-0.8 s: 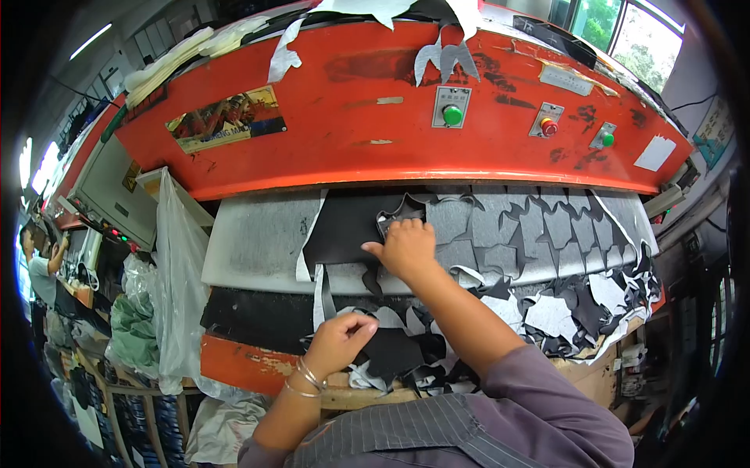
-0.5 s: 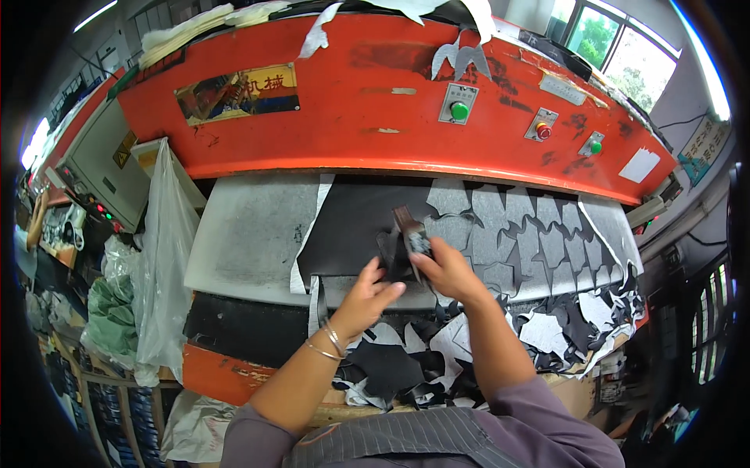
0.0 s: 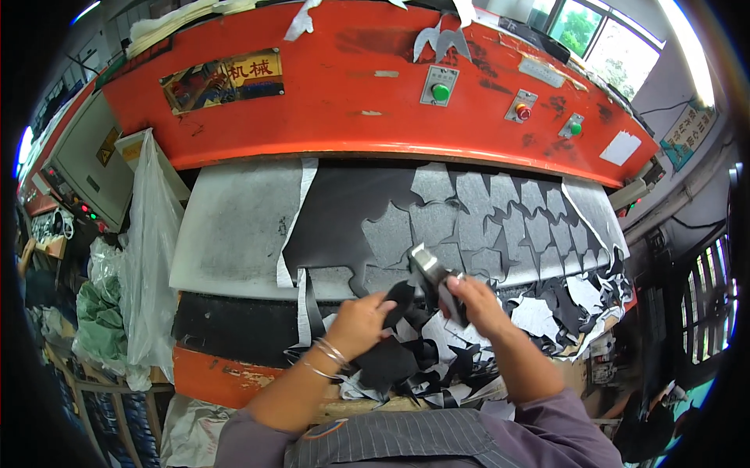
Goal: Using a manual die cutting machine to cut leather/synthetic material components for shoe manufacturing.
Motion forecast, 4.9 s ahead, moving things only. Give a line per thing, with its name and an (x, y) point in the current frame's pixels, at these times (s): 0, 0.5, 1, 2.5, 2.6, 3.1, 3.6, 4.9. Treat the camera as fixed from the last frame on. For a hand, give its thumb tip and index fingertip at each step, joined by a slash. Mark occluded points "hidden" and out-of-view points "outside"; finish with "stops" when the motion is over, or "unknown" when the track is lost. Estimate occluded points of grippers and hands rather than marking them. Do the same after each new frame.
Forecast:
metal cutting die: (436, 278) (379, 191) (376, 179) hidden hidden hidden (394, 182) (335, 237)
black cut leather piece: (398, 302) (363, 334) stops
black leather sheet with cutouts: (337, 216) (337, 216) (337, 216) (337, 216) (337, 216) (337, 216) (333, 222) (341, 195)
left hand: (395, 313)/(390, 308) (366, 240)/(348, 201) (373, 204)/(358, 174) (389, 352)/(370, 359) (367, 411)/(350, 414) (360, 407)/(350, 410) (302, 384)/(292, 372) (288, 321)/(265, 293)
right hand: (450, 277)/(442, 299) (404, 211)/(400, 191) (406, 196)/(416, 172) (633, 220)/(629, 208) (608, 219)/(601, 204) (432, 257)/(433, 242) (364, 193)/(387, 171) (364, 264)/(349, 259)

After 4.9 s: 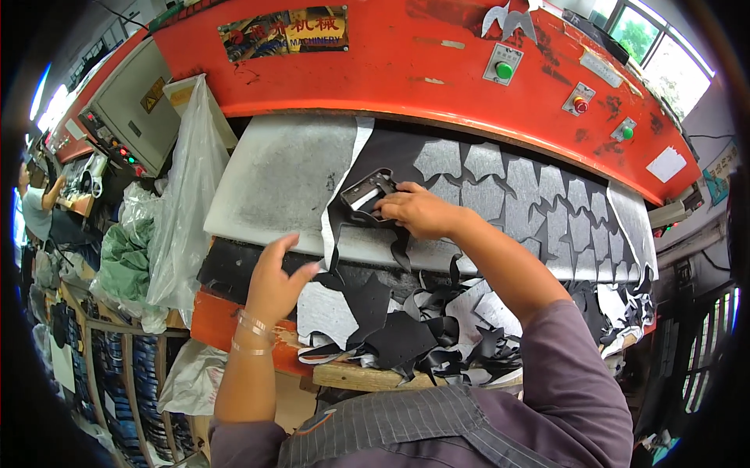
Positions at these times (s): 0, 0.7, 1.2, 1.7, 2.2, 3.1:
left hand: (315, 270)/(294, 238) (329, 201)/(326, 184) (327, 204)/(324, 176) (330, 212)/(321, 177) (583, 202)/(569, 199) (371, 382)/(361, 383)
right hand: (400, 223)/(386, 217) (400, 220)/(414, 191) (394, 217)/(414, 187) (399, 223)/(424, 182) (671, 195)/(663, 203) (400, 307)/(396, 285)

